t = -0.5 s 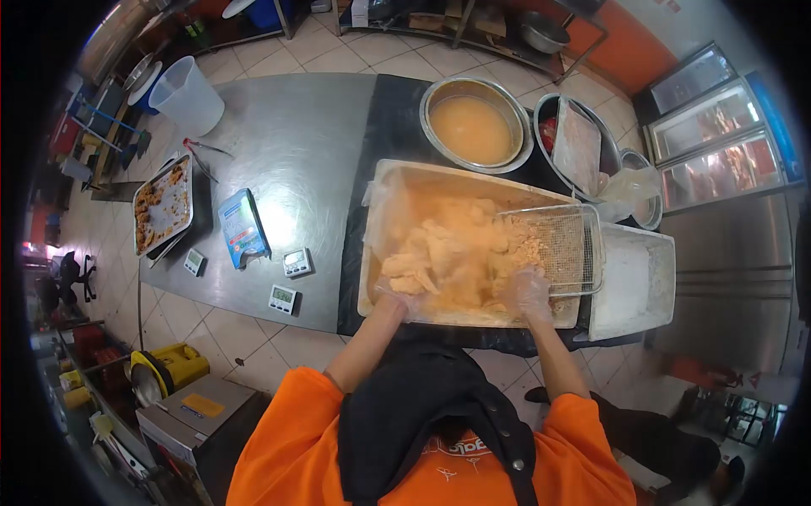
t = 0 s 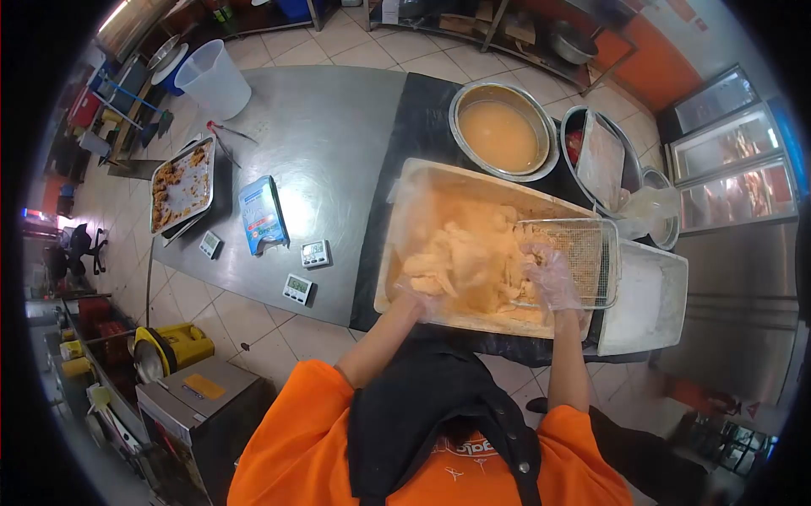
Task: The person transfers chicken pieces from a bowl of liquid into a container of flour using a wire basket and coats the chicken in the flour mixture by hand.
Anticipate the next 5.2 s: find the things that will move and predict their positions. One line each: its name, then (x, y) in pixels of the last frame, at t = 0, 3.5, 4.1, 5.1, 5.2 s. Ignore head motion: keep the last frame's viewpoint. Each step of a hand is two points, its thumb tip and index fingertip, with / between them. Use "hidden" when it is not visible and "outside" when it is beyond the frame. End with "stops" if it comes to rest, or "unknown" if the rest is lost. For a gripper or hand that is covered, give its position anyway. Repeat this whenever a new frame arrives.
right hand: (523, 275)/(520, 261) (466, 251)/(470, 248) (450, 324)/(440, 314) (524, 261)/(530, 249) (530, 258)/(535, 243)

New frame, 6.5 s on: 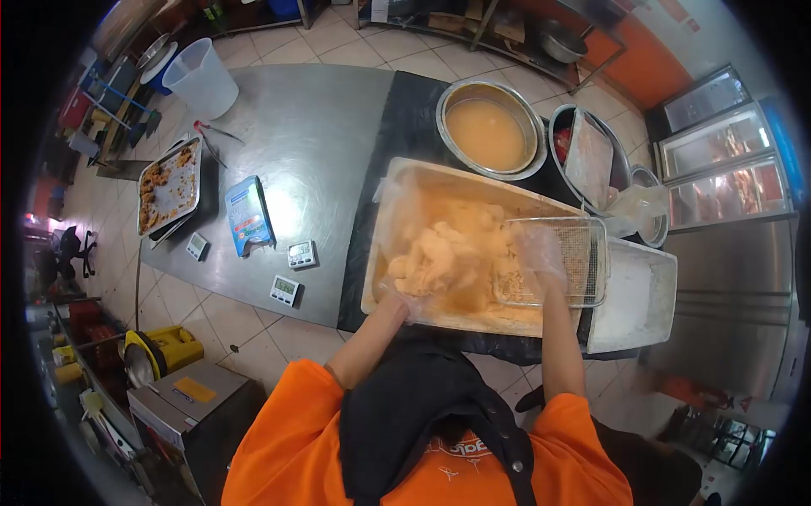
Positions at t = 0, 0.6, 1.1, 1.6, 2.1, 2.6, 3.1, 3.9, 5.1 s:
bunch of flour-coated chicken pieces: hidden hidden hidden hidden (420, 257) (427, 259) (426, 259) (434, 254) outside
right hand: (515, 239)/(517, 245) (509, 269)/(510, 260) (504, 274)/(507, 266) (504, 264)/(513, 256) (503, 264)/(503, 263) (483, 231)/(493, 211) (517, 238)/(514, 223) (435, 257)/(454, 230) outside

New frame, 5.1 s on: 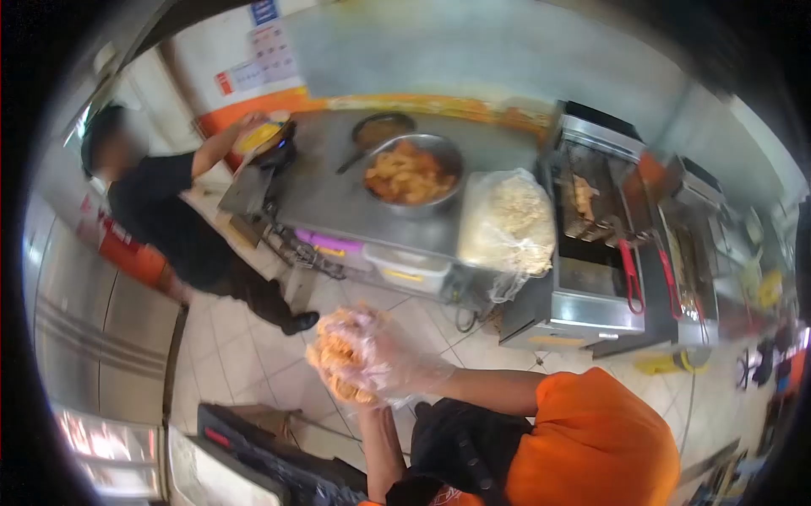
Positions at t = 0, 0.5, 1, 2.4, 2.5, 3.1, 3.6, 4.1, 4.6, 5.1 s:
bunch of flour-coated chicken pieces: (345, 355) (559, 223) (601, 184) (590, 199) (590, 199) hidden hidden hidden hidden hidden
left hand: (314, 357)/(336, 325) (539, 195)/(565, 202) (595, 161)/(604, 170) (578, 131)/(588, 145) (569, 133)/(584, 144) outside/(356, 490) outside outside outside outside
right hand: (343, 372)/(331, 330) (565, 207)/(567, 198) (599, 191)/(603, 175) (611, 153)/(606, 163) (600, 141)/(590, 149) (293, 414)/(304, 424) outside outside outside outside

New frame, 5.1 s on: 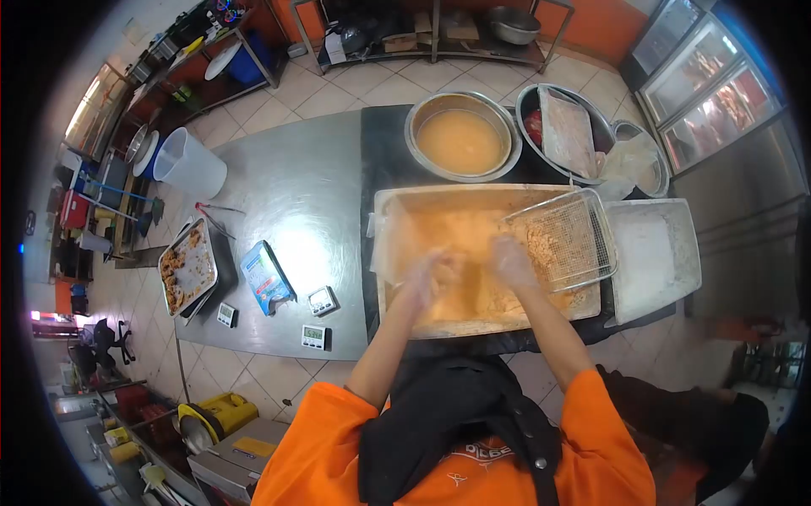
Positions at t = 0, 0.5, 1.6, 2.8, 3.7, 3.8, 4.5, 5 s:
bunch of flour-coated chicken pieces: (445, 269) (446, 271) (440, 293) (437, 278) stops
left hand: (442, 250)/(450, 252) (438, 245)/(450, 248) (432, 270)/(441, 268) (424, 268)/(437, 261) (409, 258)/(438, 248) (414, 261)/(439, 251) (451, 285)/(455, 286) (427, 265)/(455, 267)
right hand: (495, 253)/(497, 245) (483, 251)/(487, 243) (478, 292)/(478, 294) (479, 296)/(489, 288) (505, 270)/(510, 271) (507, 282)/(512, 281) (464, 265)/(468, 257) (448, 272)/(448, 264)

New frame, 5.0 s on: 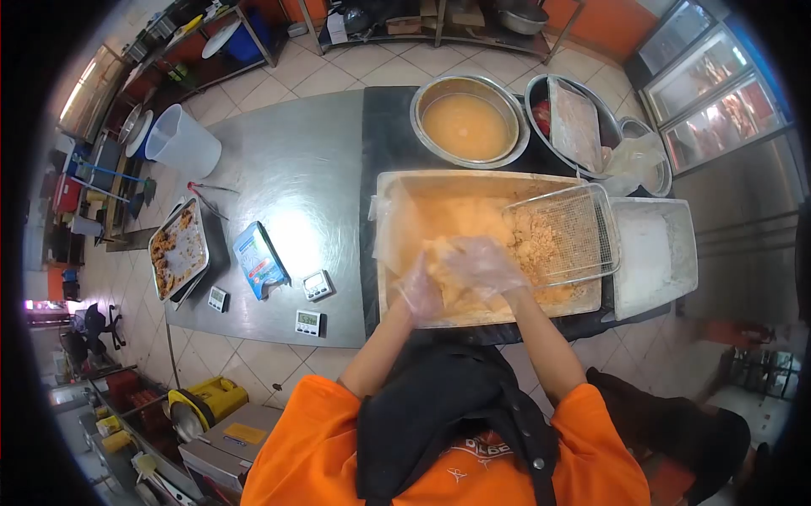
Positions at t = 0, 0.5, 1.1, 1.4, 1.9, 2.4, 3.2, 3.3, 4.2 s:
left hand: (429, 252)/(457, 255) (422, 252)/(440, 239) (416, 244)/(442, 234) (424, 249)/(447, 242) (417, 245)/(442, 238) (407, 242)/(434, 233) (414, 244)/(438, 240) (413, 242)/(439, 239) (405, 240)/(437, 234)
right hand: (452, 260)/(451, 251) (475, 267)/(475, 261) (513, 242)/(515, 243) (507, 243)/(510, 242) (474, 250)/(479, 252) (461, 256)/(460, 248) (523, 225)/(526, 222) (516, 228)/(518, 220) (518, 236)/(520, 230)

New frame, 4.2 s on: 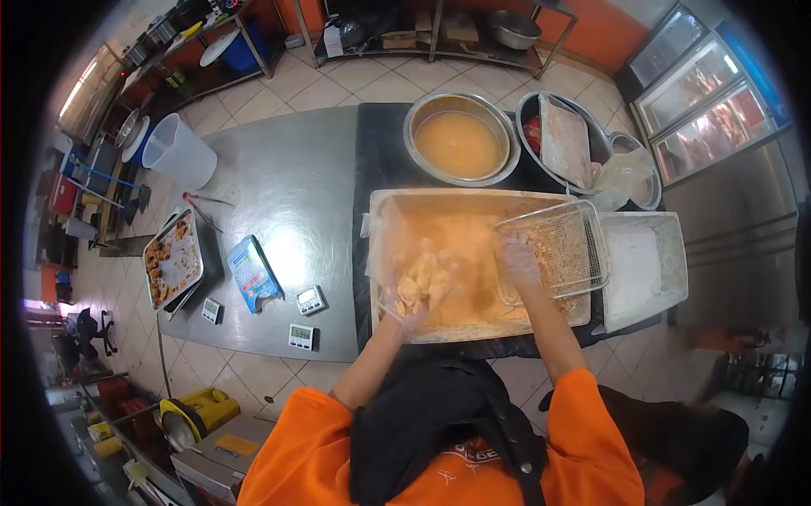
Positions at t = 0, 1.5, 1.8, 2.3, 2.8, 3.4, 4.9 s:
right hand: (508, 252)/(510, 246) (498, 258)/(498, 256) (451, 274)/(449, 262) (463, 261)/(457, 246) (522, 266)/(521, 255) (504, 267)/(501, 246) (457, 255)/(464, 248)

